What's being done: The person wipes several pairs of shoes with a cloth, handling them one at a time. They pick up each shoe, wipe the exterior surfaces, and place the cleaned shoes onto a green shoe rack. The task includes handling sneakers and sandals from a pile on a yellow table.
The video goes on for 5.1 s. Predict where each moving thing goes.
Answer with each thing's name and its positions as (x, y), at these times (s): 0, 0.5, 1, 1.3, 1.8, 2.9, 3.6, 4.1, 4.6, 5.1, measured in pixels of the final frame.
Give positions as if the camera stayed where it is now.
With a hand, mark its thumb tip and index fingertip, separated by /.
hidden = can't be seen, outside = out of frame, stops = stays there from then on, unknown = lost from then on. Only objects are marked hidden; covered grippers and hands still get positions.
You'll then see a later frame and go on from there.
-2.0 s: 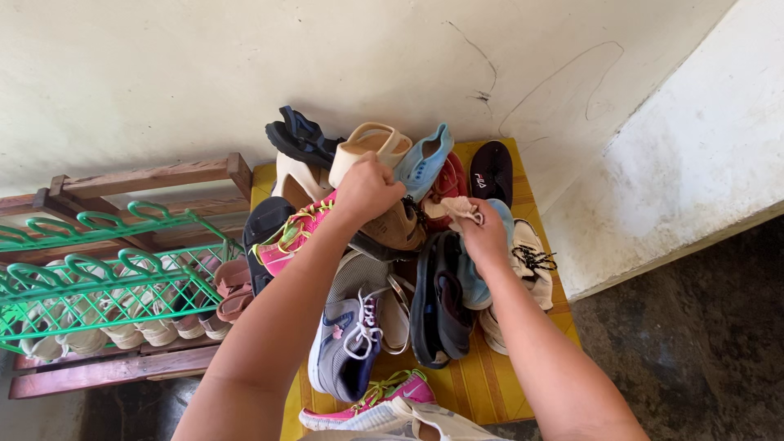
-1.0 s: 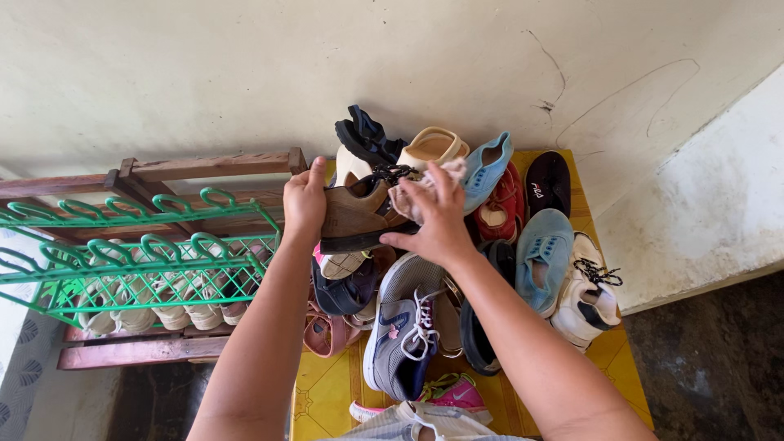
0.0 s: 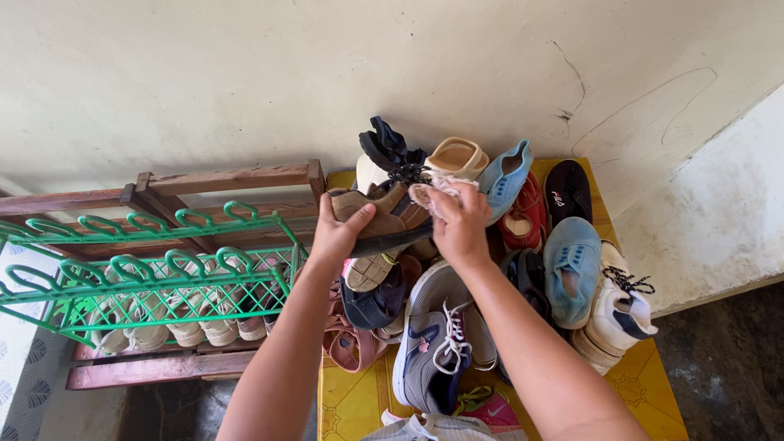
brown lace-up shoe with black sole: (394, 213) (411, 207) (412, 212) (407, 212) (401, 212) (450, 259) (446, 264) (452, 264) stops
pale pink wiping cloth: (437, 192) (391, 197) (485, 182) (476, 182) (435, 195) (470, 245) (440, 253) (430, 250) (483, 235) (435, 263)
left hand: (371, 206)/(349, 197) (372, 209)/(350, 196) (384, 205)/(360, 197) (380, 199)/(356, 191) (390, 202)/(360, 191) (441, 287)/(414, 264) (434, 323)/(405, 255) (436, 322)/(406, 265) (436, 318)/(408, 260) (433, 318)/(408, 258)
right hand: (433, 213)/(424, 193) (384, 224)/(371, 211) (487, 175)/(493, 175) (467, 183)/(471, 196) (442, 193)/(443, 190) (471, 256)/(478, 244) (430, 273)/(432, 256) (423, 262)/(434, 234) (480, 252)/(477, 233) (433, 276)/(432, 254)

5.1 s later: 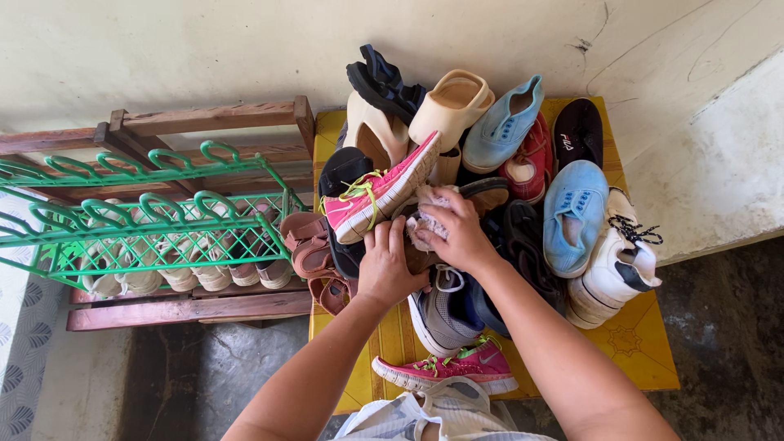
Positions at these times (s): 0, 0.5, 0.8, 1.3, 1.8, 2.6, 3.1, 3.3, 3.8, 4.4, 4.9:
brown lace-up shoe with black sole: (448, 224) (437, 232) (455, 218) (460, 212) (462, 202) (448, 243) (446, 234) (436, 240) (416, 251) (420, 250) (408, 251)
pale pink wiping cloth: (428, 220) (439, 206) (407, 231) (538, 175) (524, 151) (456, 172) (472, 163) (451, 173) (430, 194) (425, 194) (441, 229)
left hand: (424, 278)/(398, 216) (427, 276)/(398, 216) (424, 277)/(403, 220) (430, 259)/(390, 210) (434, 273)/(395, 218) (461, 203)/(450, 158) (451, 218)/(427, 171) (440, 225)/(411, 168) (400, 240)/(391, 185) (398, 243)/(388, 187) (385, 255)/(378, 199)
right hand: (425, 235)/(424, 211) (450, 193)/(447, 199) (405, 240)/(406, 230) (554, 162)/(550, 164) (515, 136)/(534, 124) (438, 175)/(475, 144) (479, 153)/(481, 165) (457, 162)/(462, 174) (420, 183)/(421, 184) (422, 183)/(414, 177) (431, 212)/(423, 214)

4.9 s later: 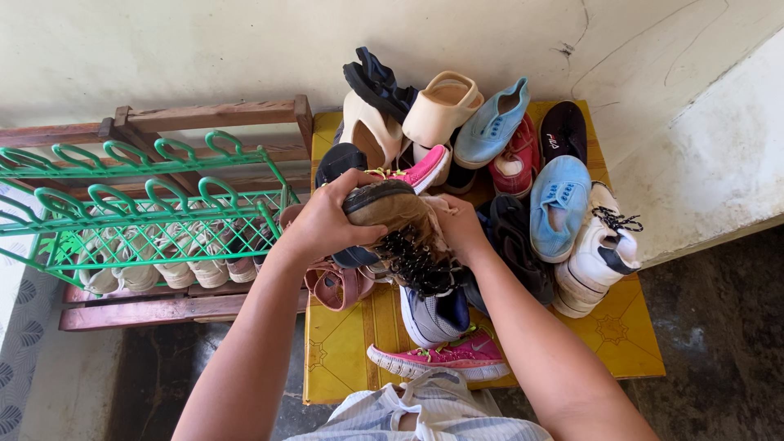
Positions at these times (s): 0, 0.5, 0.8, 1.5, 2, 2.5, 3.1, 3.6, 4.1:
brown lace-up shoe with black sole: (404, 229) (409, 225) (409, 231) (424, 225) (425, 222) (416, 228) (388, 168) (387, 175) (402, 200)
pale pink wiping cloth: (435, 218) (430, 191) (443, 219) (451, 176) (466, 156) (430, 194) (422, 194) (405, 189) (489, 186)
left hand: (383, 232)/(377, 181) (382, 194)/(387, 161) (390, 203)/(403, 194) (422, 203)/(426, 182) (372, 137)/(378, 154) (401, 209)/(366, 149) (338, 126)/(313, 121) (349, 148)/(317, 147) (345, 190)/(330, 162)
right hand: (426, 201)/(418, 204) (424, 172)/(413, 172) (433, 196)/(426, 205) (465, 146)/(447, 148) (471, 141)/(460, 141) (426, 178)/(430, 177) (417, 214)/(413, 203) (403, 202)/(404, 170) (491, 178)/(481, 179)

